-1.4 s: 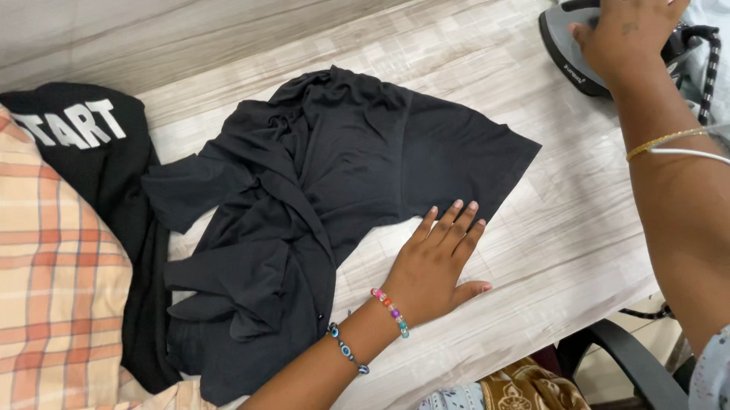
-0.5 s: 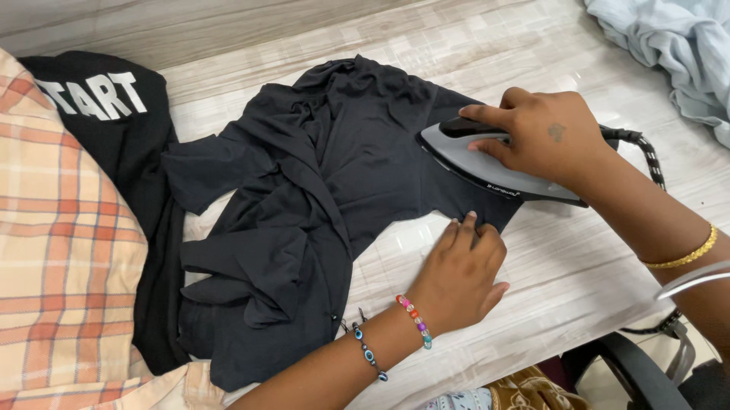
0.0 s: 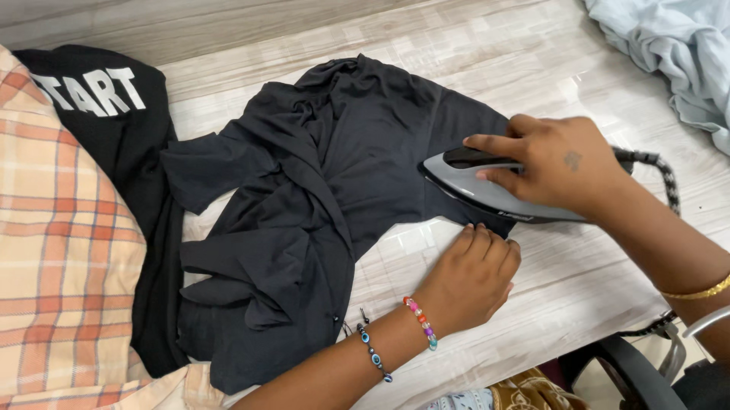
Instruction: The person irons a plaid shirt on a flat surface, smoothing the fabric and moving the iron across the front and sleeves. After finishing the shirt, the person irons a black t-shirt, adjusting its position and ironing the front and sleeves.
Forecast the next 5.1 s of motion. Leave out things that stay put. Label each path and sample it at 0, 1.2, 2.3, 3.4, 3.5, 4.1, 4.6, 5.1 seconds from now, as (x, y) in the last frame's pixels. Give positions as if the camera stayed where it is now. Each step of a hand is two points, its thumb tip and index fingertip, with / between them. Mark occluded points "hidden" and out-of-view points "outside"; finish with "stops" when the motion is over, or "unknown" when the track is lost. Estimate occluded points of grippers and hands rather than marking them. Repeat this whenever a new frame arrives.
plain black t-shirt: (325, 194) (325, 194) (382, 180) (354, 156) stops
grey and black electric iron: (508, 186) (638, 100) (638, 100) (586, 100) (582, 102) (473, 219) (465, 241) (478, 253)
left hand: (510, 288)/(509, 243) (495, 273)/(511, 248) (430, 92)/(449, 41) (464, 351)/(445, 260) (469, 353)/(448, 259) (475, 354)/(453, 271) (478, 356)/(456, 271) (479, 357)/(459, 271)
right hand: (484, 172)/(477, 140) (513, 107)/(517, 69) (504, 194)/(508, 177) (553, 64)/(581, 49) (546, 66)/(575, 48) (439, 189)/(451, 150) (451, 216)/(457, 174) (462, 213)/(472, 171)

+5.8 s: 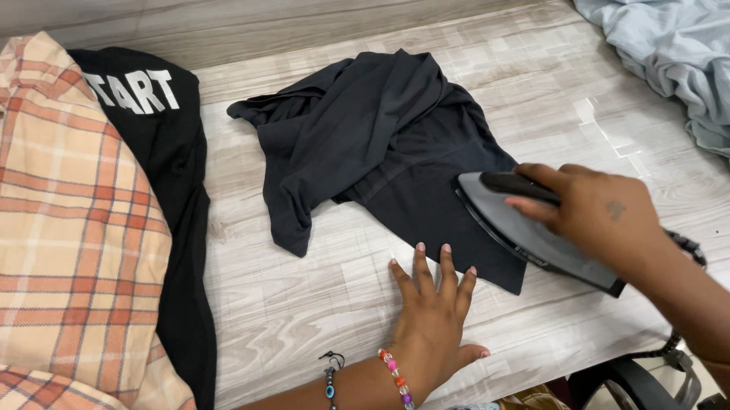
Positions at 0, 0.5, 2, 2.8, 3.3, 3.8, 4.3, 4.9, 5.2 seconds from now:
plain black t-shirt: (376, 154) (376, 154) (414, 218) (392, 191) (401, 172) (428, 223) (323, 166) (349, 152) (354, 215)
grey and black electric iron: (542, 228) (633, 173) stops
left hand: (488, 356)/(473, 270) (489, 354)/(472, 275) (349, 207)/(343, 201) (347, 199)/(350, 174) (388, 190)/(382, 181) (384, 219)/(412, 210) (385, 245)/(397, 183) (341, 164)/(314, 164) (381, 340)/(374, 313)
right hand: (510, 207)/(523, 168) (569, 118)/(574, 84) (470, 153)/(461, 164) (487, 181)/(446, 165) (414, 231)/(413, 204) outside/(479, 387) (495, 171)/(491, 152) (595, 126)/(589, 126) (544, 289)/(527, 248)

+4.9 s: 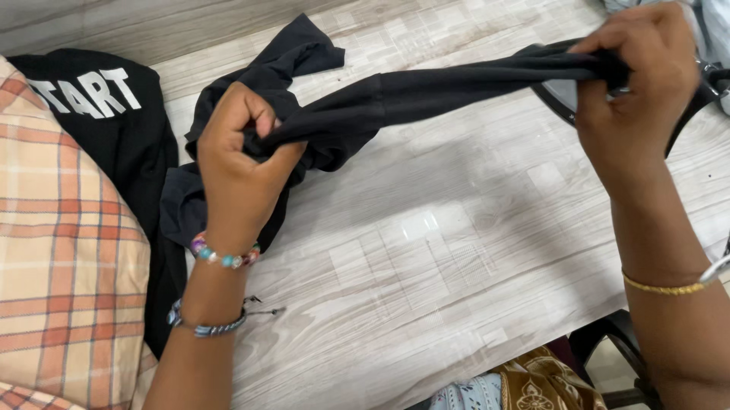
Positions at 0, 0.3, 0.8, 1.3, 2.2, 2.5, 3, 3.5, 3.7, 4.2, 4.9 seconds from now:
plain black t-shirt: (319, 120) (335, 187) (331, 175) (341, 187) (341, 187) (341, 187) (341, 187) (331, 192) (327, 177) (309, 189) (348, 143)
grey and black electric iron: (576, 93) (576, 93) (576, 93) (576, 93) (497, 205) (499, 181) (531, 140) (576, 103) stops
left hand: (313, 135)/(282, 136) (375, 311)/(365, 285) (429, 263)/(402, 169) (498, 364)/(463, 258) (493, 383)/(515, 313) outside/(509, 310) outside/(508, 310) (387, 278)/(388, 252) (363, 226)/(366, 215) (279, 113)/(252, 92) (465, 85)/(463, 80)
right hand: (581, 65)/(575, 64) (538, 243)/(519, 204) (461, 222)/(454, 150) (540, 117)/(565, 67) (458, 211)/(487, 170) (466, 181)/(491, 142) (493, 128)/(527, 87) (470, 259)/(459, 169) (473, 283)/(464, 201) (453, 289)/(436, 283) (506, 198)/(507, 167)

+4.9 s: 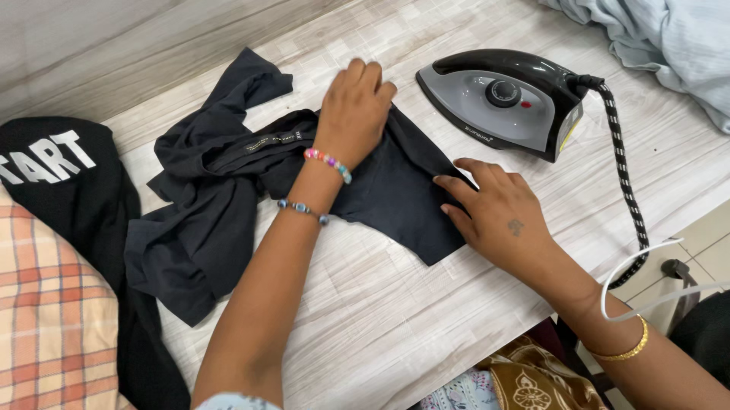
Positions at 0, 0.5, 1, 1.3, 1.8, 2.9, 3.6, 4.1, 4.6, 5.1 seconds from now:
plain black t-shirt: (279, 177) (285, 174) (284, 176) (290, 175) (293, 175) (264, 207) (264, 207) (264, 207) (264, 207) (292, 241)
grey and black electric iron: (502, 100) (502, 100) (502, 100) (502, 100) (502, 100) (440, 234) (425, 256) (448, 176) (450, 199) (476, 181)
left hand: (389, 99)/(386, 94) (406, 203)/(397, 156) (410, 212)/(413, 139) (406, 207)/(410, 124) (429, 155)/(411, 104) (443, 346)/(413, 274) (444, 343)/(415, 275) (444, 302)/(420, 250) (442, 313)/(427, 252) (459, 363)/(444, 297)
right hand: (443, 207)/(438, 177) (454, 204)/(461, 194) (502, 173)/(501, 151) (428, 247)/(434, 179) (434, 230)/(452, 169) (422, 214)/(436, 171) (424, 228)/(434, 180) (448, 126)/(475, 86) (461, 140)/(489, 101) (459, 100)/(460, 61)

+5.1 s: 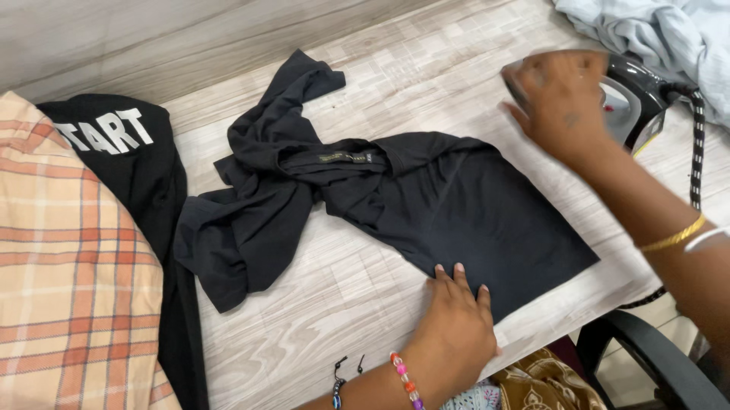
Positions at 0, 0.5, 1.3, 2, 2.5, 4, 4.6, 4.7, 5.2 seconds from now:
plain black t-shirt: (365, 199) (332, 218) (235, 229) (398, 205) (418, 205) (340, 112) (366, 182) (369, 178) (421, 157)
left hand: (492, 349)/(480, 286) (463, 265)/(471, 203) (223, 252)/(235, 254) (239, 186)/(240, 175) (367, 234)/(364, 225) (207, 194)/(195, 176) (345, 260)/(339, 243) (345, 259)/(333, 215) (412, 258)/(399, 202)
right hand: (507, 105)/(511, 69) (459, 237)/(462, 209) (376, 211)/(382, 209) (452, 206)/(447, 178) (458, 201)/(459, 172) unknown

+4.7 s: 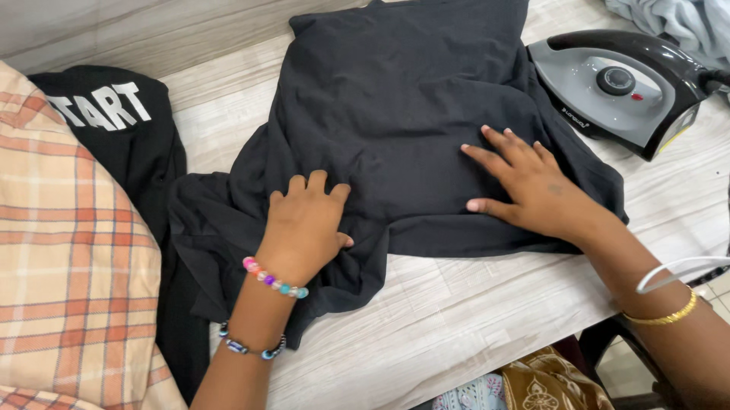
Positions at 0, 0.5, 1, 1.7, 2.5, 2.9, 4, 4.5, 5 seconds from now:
plain black t-shirt: (388, 159) (443, 143) (442, 197) (455, 238) (463, 222) (436, 197) (415, 223) (419, 232) (431, 231)
left hand: (357, 241)/(348, 195) (425, 246)/(416, 187) (354, 197)/(352, 169) (315, 182)/(307, 167) (373, 215)/(360, 197) (271, 135)/(246, 133) (344, 185)/(292, 141) (317, 152)/(313, 134) (324, 157)/(323, 148)
right hand: (479, 202)/(478, 147) (540, 114)/(546, 72) (497, 165)/(494, 135) (475, 161)/(464, 144) (591, 35)/(589, 48) (630, 50)/(627, 54) (413, 183)/(401, 142) (512, 140)/(491, 114) (531, 150)/(518, 135)

